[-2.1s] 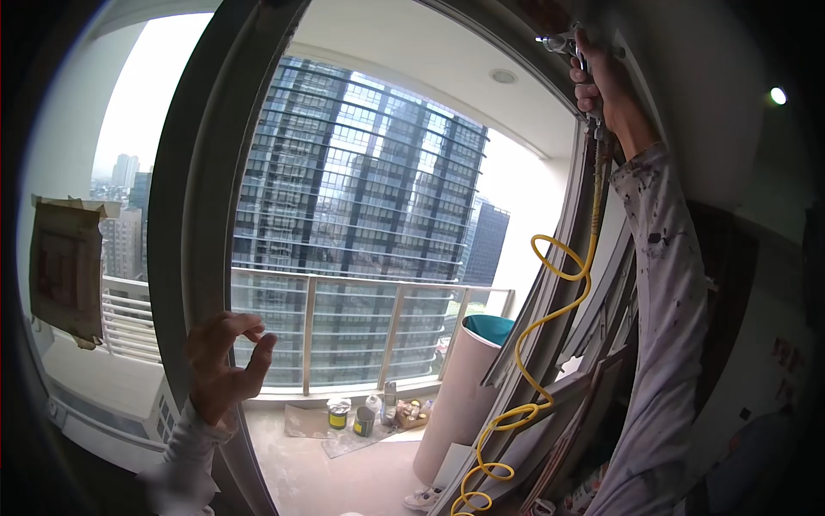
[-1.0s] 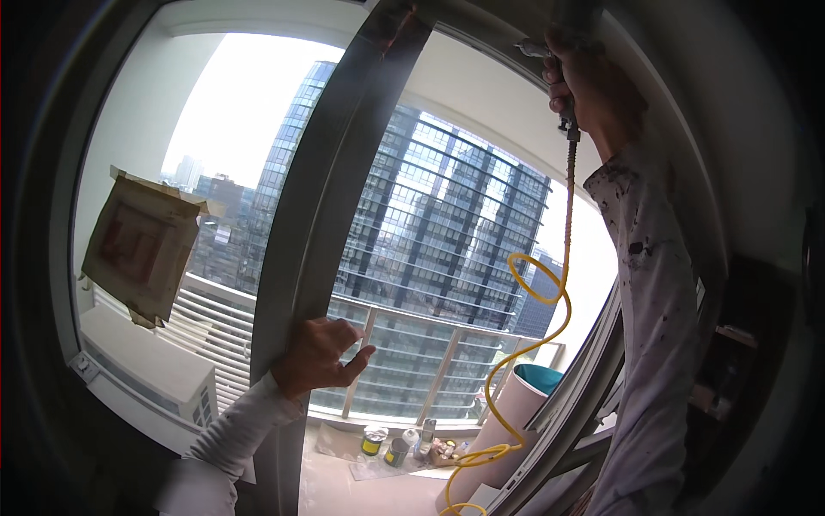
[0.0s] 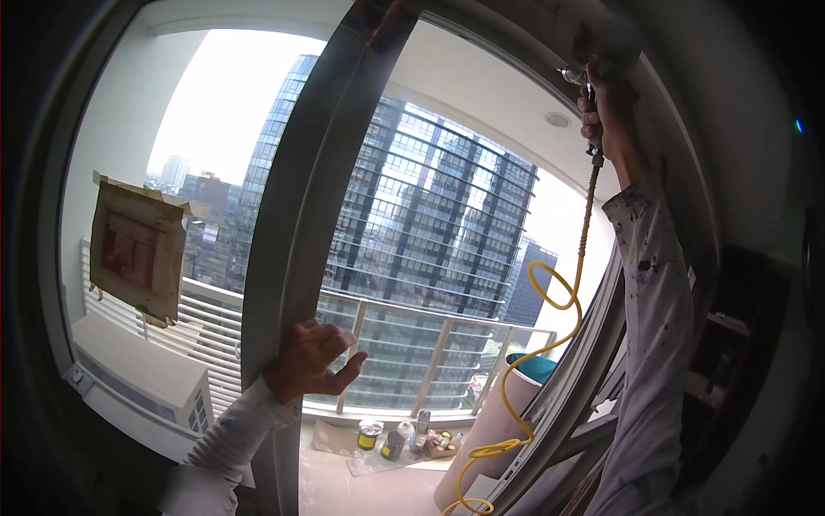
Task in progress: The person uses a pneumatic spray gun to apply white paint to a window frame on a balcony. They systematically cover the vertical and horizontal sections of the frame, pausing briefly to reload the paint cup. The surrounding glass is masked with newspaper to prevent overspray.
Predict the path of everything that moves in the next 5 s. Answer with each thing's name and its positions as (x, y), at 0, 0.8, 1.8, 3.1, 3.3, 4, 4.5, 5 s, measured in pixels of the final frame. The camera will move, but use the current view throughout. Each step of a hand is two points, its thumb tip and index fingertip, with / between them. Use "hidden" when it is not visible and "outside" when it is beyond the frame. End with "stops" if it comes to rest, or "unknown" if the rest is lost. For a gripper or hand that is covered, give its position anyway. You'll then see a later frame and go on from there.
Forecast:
metal spray gun with paint cup: (592, 75) outside (571, 66) (582, 81) (620, 122) (537, 396) (508, 429) (568, 382)
round metal paint cup lid: hidden hidden (612, 21) (624, 35) (662, 78) (555, 320) (531, 361) (601, 320)
yellow coiled air hose: (508, 387) (417, 343) (479, 393) (495, 391) (513, 409) (478, 502) (475, 504) (519, 464)
left hand: (358, 357)/(352, 344) (358, 356)/(350, 345) (356, 358)/(345, 348) (348, 358)/(345, 346) (359, 354)/(353, 341) (550, 374)/(543, 366) (526, 356)/(537, 376) (384, 327)/(366, 289)
right hand: (589, 61)/(589, 89) outside/(469, 8) (552, 54)/(554, 84) (564, 75)/(564, 102) (607, 116)/(596, 135) (535, 413)/(513, 414) (493, 450)/(488, 446) (579, 404)/(546, 395)

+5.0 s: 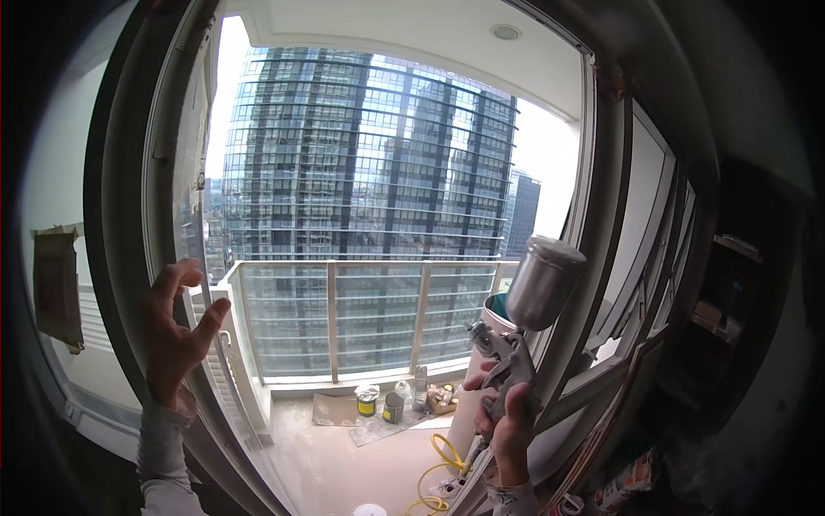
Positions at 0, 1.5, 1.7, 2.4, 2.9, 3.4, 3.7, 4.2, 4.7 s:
metal spray gun with paint cup: (513, 348) (573, 54) (601, 51) (575, 96) (569, 214) (578, 239) (590, 243) (613, 68) (610, 37)
round metal paint cup lid: (557, 250) (616, 24) (632, 15) (589, 19) (554, 120) (536, 117) (542, 118) (620, 5) (636, 1)
yellow coiled air hose: (441, 471) (627, 164) (636, 179) (583, 240) (469, 453) outside outside (671, 297) (637, 239)
left hand: (223, 302)/(195, 262) (139, 265)/(145, 232) (143, 261)/(147, 234) (403, 70)/(431, 105) (484, 162)/(520, 181) (469, 226)/(507, 239) (479, 229)/(520, 249) (331, 110)/(342, 136) (148, 119)/(158, 91)
right hand: (526, 387)/(487, 366) (565, 51)/(541, 70) (589, 57)/(580, 72) (627, 85)/(541, 136) (662, 243)/(546, 273) (671, 222)/(579, 322) (679, 237)/(592, 336) (678, 72)/(582, 114) (614, 37)/(592, 61)

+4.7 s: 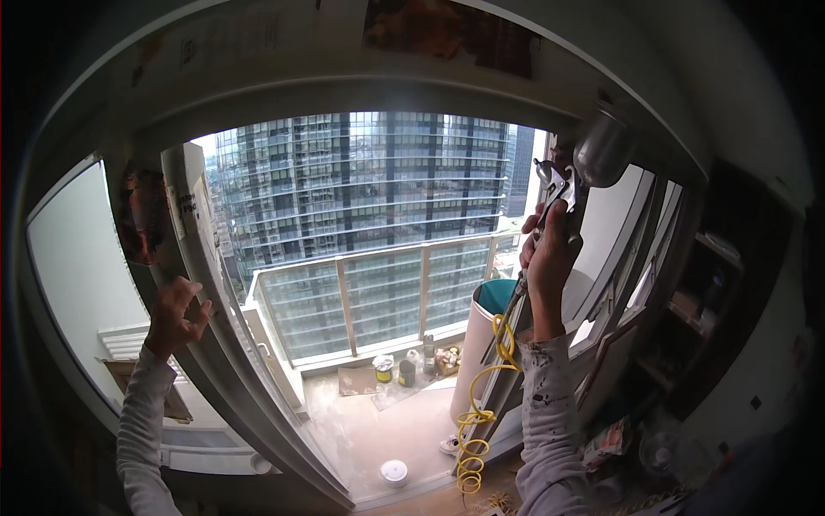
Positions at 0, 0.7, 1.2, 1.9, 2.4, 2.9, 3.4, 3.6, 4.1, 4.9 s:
metal spray gun with paint cup: (565, 183) (586, 176) (585, 178) (522, 193) (500, 197) (360, 201) (356, 198) (330, 206) (204, 210) (213, 201)
round metal paint cup lid: (616, 121) (624, 118) (618, 111) (574, 104) (551, 92) (418, 72) (413, 57) (389, 68) (198, 83) (236, 64)
yellow coiled air hose: (477, 415) (496, 398) (501, 407) (460, 405) (421, 423) (351, 447) (330, 439) (310, 449) (266, 458) (254, 451)
right hand: (563, 199)/(538, 210) (582, 187)/(564, 206) (576, 185)/(562, 209) (495, 221)/(494, 237) (469, 225)/(472, 246) (331, 249)/(344, 262) (318, 245)/(325, 245) (297, 258)/(305, 258) (195, 266)/(203, 261) (193, 255)/(202, 251)

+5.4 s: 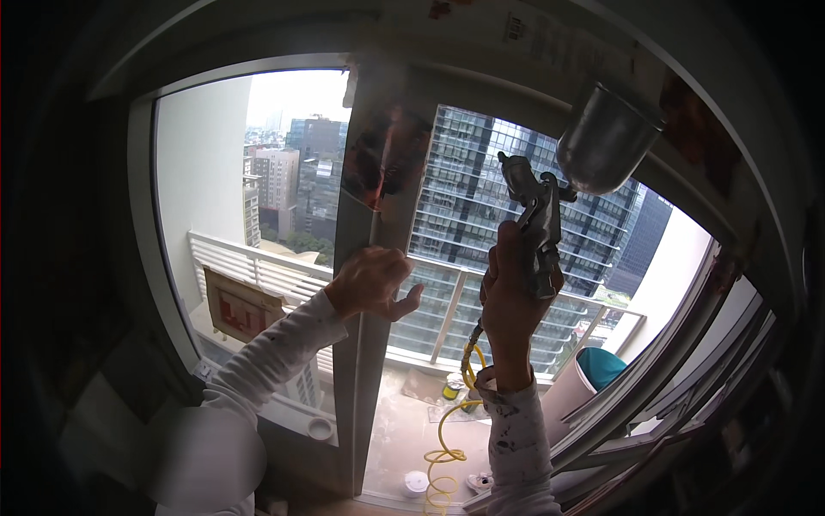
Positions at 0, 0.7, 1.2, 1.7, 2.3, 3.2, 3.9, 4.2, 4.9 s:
metal spray gun with paint cup: (544, 199) (472, 173) (634, 244) (644, 252) (633, 256) (668, 277) (734, 288) (734, 291) (710, 338)
round metal paint cup lid: (630, 103) (562, 60) (723, 188) (730, 202) (723, 204) (742, 228) (778, 265) (775, 273) hidden
yellow coiled air hose: (446, 454) (435, 452) (508, 457) (533, 458) (539, 447) (589, 449) (610, 449) (616, 447) (620, 477)
left hand: (416, 287)/(412, 265) (420, 288)/(410, 271) (410, 287)/(405, 264) (406, 289)/(403, 264) (402, 286)/(404, 263) (393, 276)/(392, 259) (383, 270)/(384, 252) (384, 270)/(384, 252) (374, 255)/(373, 239)
right hand: (494, 230)/(498, 232) (429, 216)/(446, 219) (591, 261)/(588, 262) (602, 270)/(602, 275) (593, 278)/(596, 286) (638, 293)/(638, 301) (716, 289)/(711, 293) (718, 289)/(714, 289) (691, 343)/(686, 342)

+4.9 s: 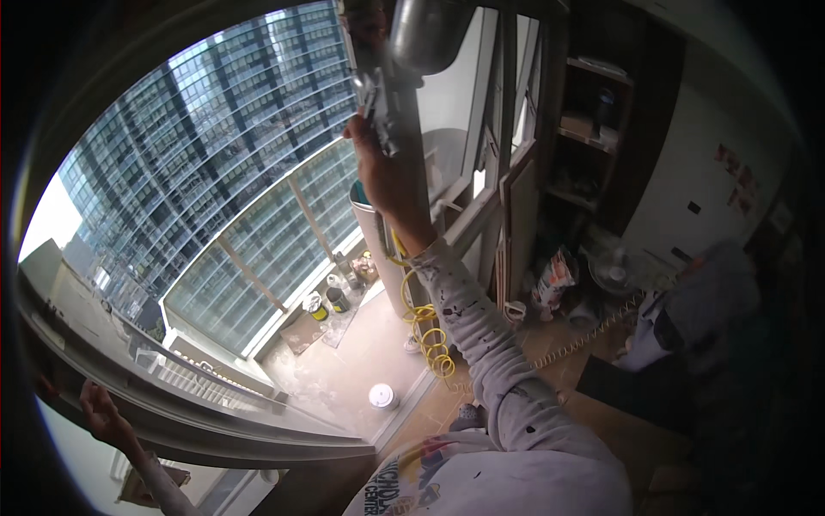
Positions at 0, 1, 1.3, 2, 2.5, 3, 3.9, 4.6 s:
metal spray gun with paint cup: (384, 90) (397, 350) (399, 354) (371, 326) (342, 330) (340, 396) (378, 384) (362, 399)
round metal paint cup lid: hidden (358, 297) (355, 306) (355, 259) (319, 246) (280, 348) (277, 343) (314, 361)
yellow coiled air hose: (425, 322) (480, 366) (469, 335) (376, 367) (362, 402) (375, 410) (379, 406) (399, 382)
left hand: (104, 385)/(95, 375) (416, 363)/(418, 364) (392, 356)/(410, 353) (397, 385)/(405, 380) (361, 389)/(369, 384) (302, 358)/(283, 324) (292, 347)/(281, 325) (339, 353)/(299, 345)
right hand: (355, 123)/(356, 124) (400, 386)/(398, 367) (411, 380)/(405, 357) (400, 329)/(372, 349) (377, 330)/(342, 351) (380, 416)/(358, 405) (390, 409)/(382, 395) (384, 413)/(377, 402)

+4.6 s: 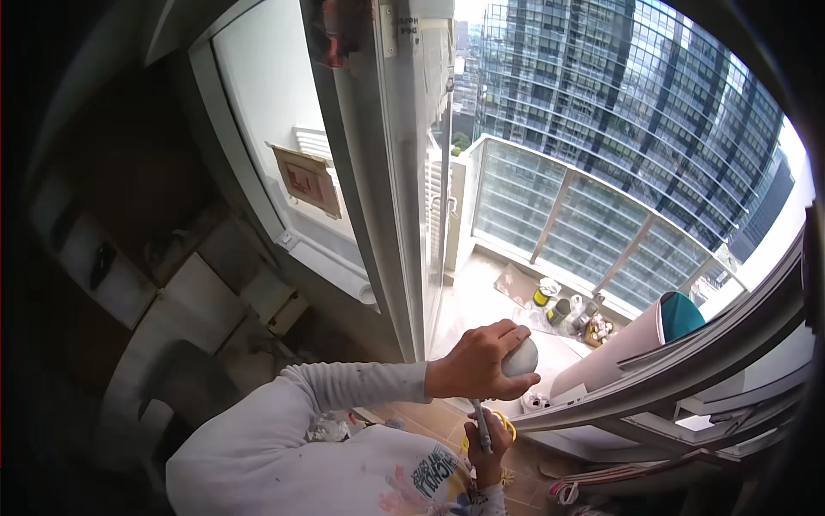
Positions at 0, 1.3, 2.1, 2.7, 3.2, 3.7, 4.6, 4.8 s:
metal spray gun with paint cup: (482, 406) (471, 295) (481, 289) (459, 263) (506, 304) (496, 306) (498, 321) (496, 319)
round metal paint cup lid: (517, 356) (539, 199) (537, 198) (526, 175) (612, 247) (579, 241) (571, 247) (576, 253)
yellow coiled air hose: (503, 432) (426, 405) (445, 418) (508, 449) (513, 481) (520, 470) (525, 466) (514, 472)
left hand: (532, 382)/(529, 333) (444, 271)/(434, 270) (458, 264)/(451, 266) (427, 226)/(439, 221) (477, 256)/(490, 256) (465, 268)/(471, 268) (479, 280)/(479, 286) (476, 277)/(479, 284)
right hand: (467, 423)/(477, 413) (458, 331)/(451, 312) (462, 323)/(464, 310) (432, 347)/(463, 306) (486, 383)/(497, 353) (489, 368)/(493, 359) (479, 375)/(492, 358) (483, 375)/(490, 362)

